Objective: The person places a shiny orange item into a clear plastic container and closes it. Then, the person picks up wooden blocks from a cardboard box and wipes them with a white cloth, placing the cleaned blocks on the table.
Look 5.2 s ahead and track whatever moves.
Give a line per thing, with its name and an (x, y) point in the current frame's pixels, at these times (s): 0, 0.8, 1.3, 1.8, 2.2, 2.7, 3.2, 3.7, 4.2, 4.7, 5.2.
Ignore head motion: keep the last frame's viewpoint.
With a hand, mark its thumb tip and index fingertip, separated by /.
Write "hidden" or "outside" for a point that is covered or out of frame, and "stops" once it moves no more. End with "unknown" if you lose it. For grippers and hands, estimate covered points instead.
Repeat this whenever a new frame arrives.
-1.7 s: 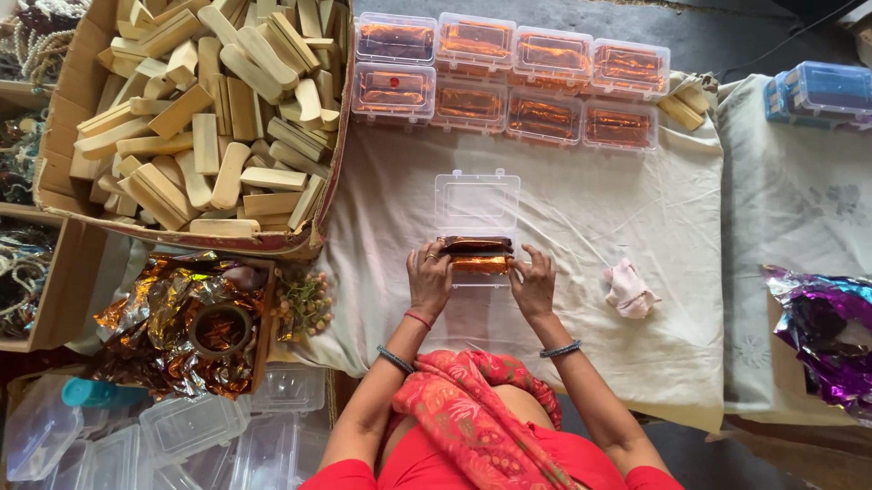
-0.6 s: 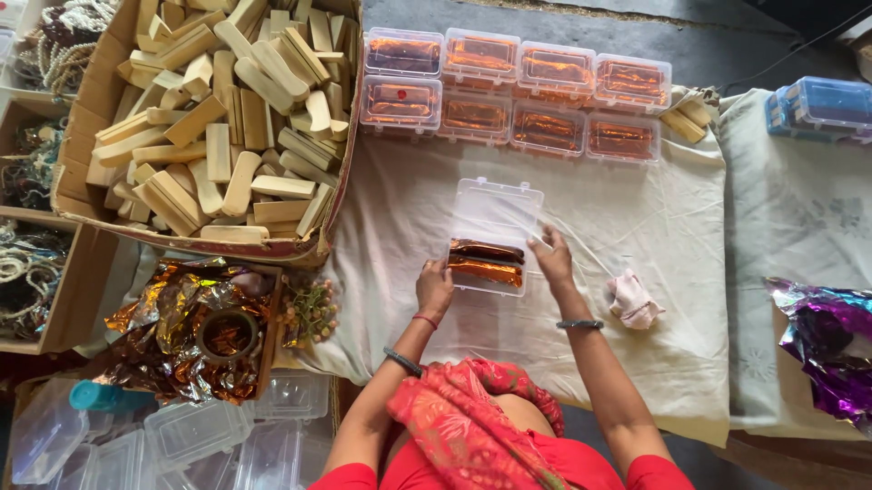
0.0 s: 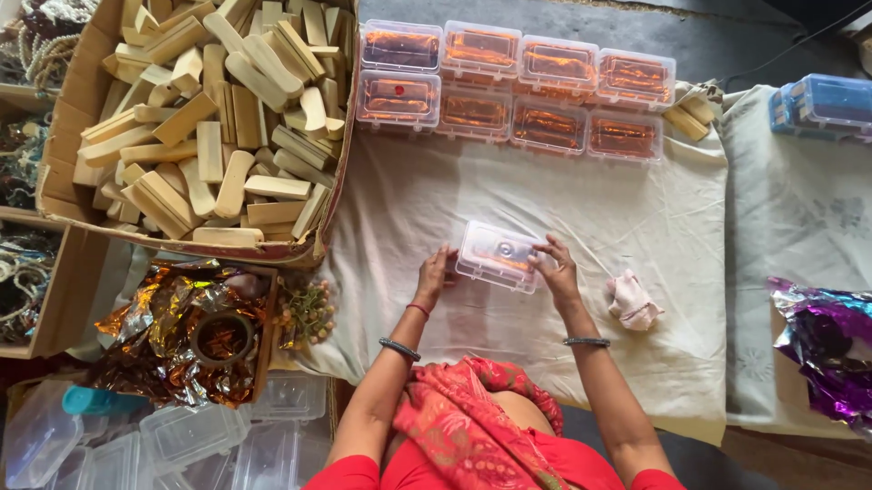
clear plastic container with hinged lid: (497, 257) (498, 256) (498, 253) (502, 255) (505, 262) (505, 257) (503, 257) (503, 257) (504, 247) (510, 149) (482, 103)
shiny orange foil-wrapped item: (496, 264) (496, 261) (498, 257) (507, 259) (508, 266) (507, 260) (505, 261) (504, 261) (504, 251) (509, 152) (481, 105)
left hand: (443, 244)/(458, 251) (461, 257)/(460, 253) (458, 261)/(464, 242) (469, 282)/(463, 250) (472, 288)/(467, 258) (473, 284)/(466, 254) (473, 284)/(466, 255) (471, 282)/(465, 254) (463, 281)/(442, 256) (457, 285)/(435, 263) (460, 289)/(439, 267)
right hand: (531, 256)/(533, 244) (523, 264)/(539, 244) (518, 258)/(526, 247) (513, 247)/(517, 236) (517, 254)/(519, 245) (520, 260)/(526, 252) (519, 271)/(526, 260) (516, 269)/(523, 257) (529, 261)/(533, 250) (538, 174)/(543, 168) (513, 120)/(516, 117)

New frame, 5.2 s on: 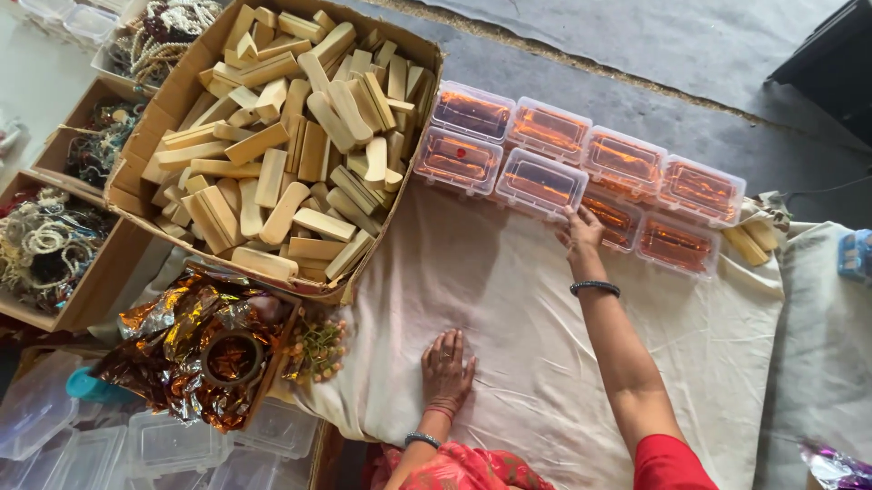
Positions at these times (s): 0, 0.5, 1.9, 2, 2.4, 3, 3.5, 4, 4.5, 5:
crumpled white cloth: hidden hidden hidden hidden (666, 430) (665, 426) (602, 382) (599, 381) stops
left hand: (473, 359)/(459, 330) (474, 361)/(459, 331) (471, 352)/(458, 325) (470, 350)/(457, 323) (471, 351)/(458, 323) (462, 374)/(463, 349) (458, 386)/(460, 360) (436, 338)/(434, 323) (308, 211)/(295, 198) (306, 196)/(292, 179)
right hand: (567, 205)/(572, 202) (564, 198)/(566, 196) (537, 239)/(553, 204) (542, 265)/(563, 235) (630, 421)/(657, 403) (630, 411)/(641, 393) (567, 371)/(577, 355) (572, 363)/(585, 352) stops

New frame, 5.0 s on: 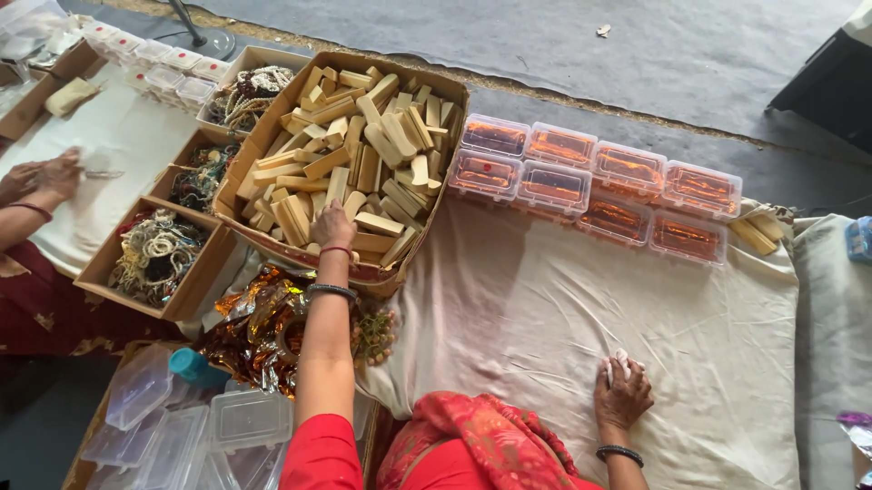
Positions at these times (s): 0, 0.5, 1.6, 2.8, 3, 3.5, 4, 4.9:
crumpled white cloth: (617, 363) (618, 367) (619, 368) (568, 365) (590, 356) (574, 318) (686, 356) (565, 324)
pale wooden block: (352, 207) (370, 172) (490, 261) (577, 358) (562, 369) (553, 368) (544, 337) (538, 340)
pale wooden block: hidden (367, 169) (500, 251) (564, 319) (564, 319) (560, 321) (667, 351) (676, 358)
left hand: (350, 221)/(338, 208) (379, 183)/(366, 181) (475, 286)/(481, 263) (555, 383)/(547, 366) (557, 385)/(550, 370) (537, 379)/(533, 366) (534, 361)/(526, 340) (531, 362)/(523, 344)
right hand: (602, 363)/(612, 357) (601, 366)/(611, 360) (603, 370)/(613, 361) (563, 383)/(564, 356) (588, 369)/(586, 343) (558, 327)/(559, 307) (666, 366)/(678, 348) (550, 324)/(553, 311)

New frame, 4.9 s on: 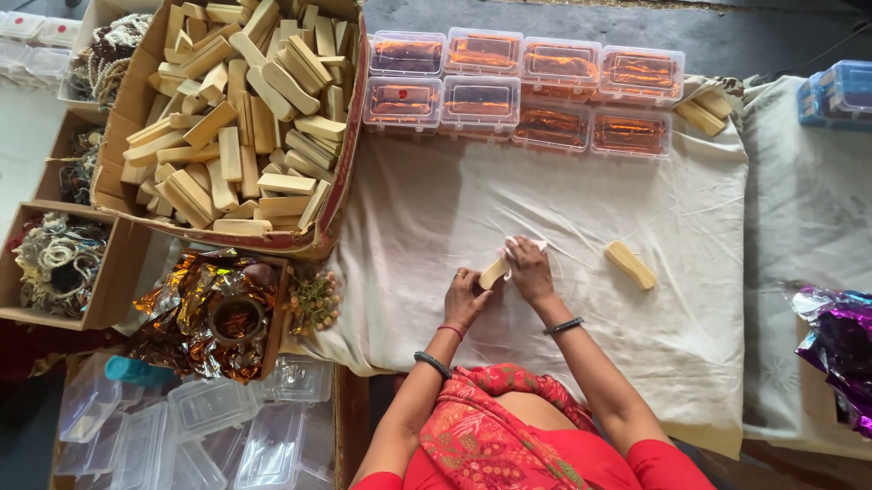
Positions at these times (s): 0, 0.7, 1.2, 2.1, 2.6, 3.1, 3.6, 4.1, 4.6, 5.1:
crumpled white cloth: (519, 250) (522, 251) (526, 249) (501, 269) (503, 242) (505, 292) (520, 283) (493, 252) (490, 274) (496, 254)
left hand: (490, 294)/(481, 277) (482, 279)/(479, 272) (504, 294)/(486, 266) (490, 280)/(494, 274) (493, 279)/(494, 272) (484, 275)/(492, 273) (485, 285)/(470, 265) stops
right hand: (504, 253)/(507, 239) (518, 252)/(515, 241) (523, 248)/(522, 236) (496, 288)/(484, 272) (500, 240)/(497, 232) (506, 309)/(499, 285) (515, 298)/(510, 279) (484, 273)/(477, 253) (482, 298)/(473, 277) (490, 277)/(480, 256)

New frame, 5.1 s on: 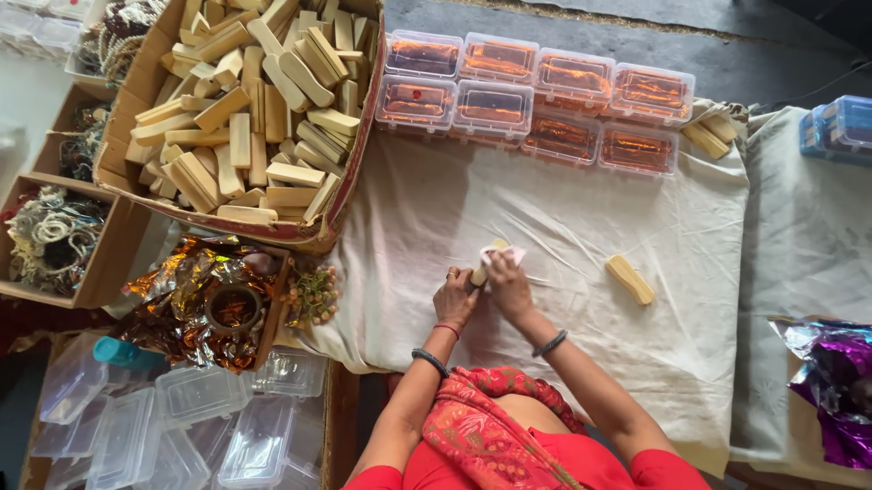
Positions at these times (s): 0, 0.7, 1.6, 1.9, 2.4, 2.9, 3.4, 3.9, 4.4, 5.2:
crumpled white cloth: (499, 257) (504, 230) (493, 256) (493, 240) (513, 248) (534, 263) (487, 271) (525, 270) (512, 272) (476, 284)
pale wooden block: (488, 264) (480, 253) (488, 263) (484, 270) (490, 272) (492, 274) (508, 274) (498, 278) (489, 268) (474, 271)
left hand: (480, 289)/(472, 272) (479, 272)/(475, 261) (483, 288)/(481, 278) (483, 292)/(481, 271) (481, 290)/(481, 268) (477, 277)/(465, 257) (484, 289)/(481, 268) (485, 291)/(484, 271) (486, 271)/(480, 256) (464, 271)/(485, 276)
right hand: (492, 279)/(483, 258) (497, 234)/(495, 222) (483, 273)/(474, 259) (485, 239)/(486, 233) (502, 262)/(502, 243) (533, 252)/(533, 254) (472, 286)/(472, 268) (513, 271)/(517, 261) (499, 286)/(506, 262) (464, 303)/(459, 287)

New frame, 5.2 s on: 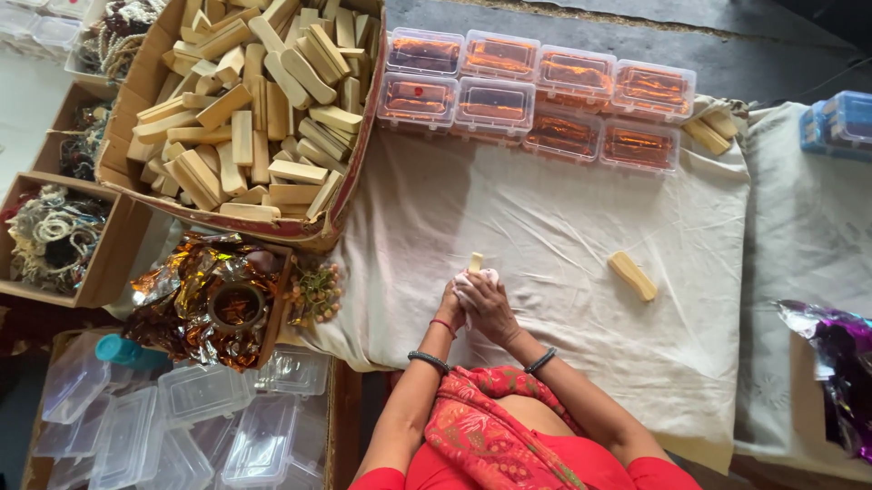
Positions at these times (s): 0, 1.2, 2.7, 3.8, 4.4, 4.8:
crumpled white cloth: (476, 280) (492, 264) (531, 265) (516, 258) (504, 291) (510, 270)
pale wooden block: (474, 268) (485, 265) (515, 281) hidden (491, 262) (501, 256)
left hand: (463, 268)/(484, 274) (482, 263)/(491, 263) (519, 272)/(524, 288) (496, 257)/(521, 270) (489, 248)/(498, 261) (490, 253)/(504, 255)
right hand: (463, 300)/(459, 283) (488, 271)/(491, 253) (528, 248)/(518, 250) (508, 264)/(508, 253) (501, 283)/(504, 274) (507, 280)/(510, 262)

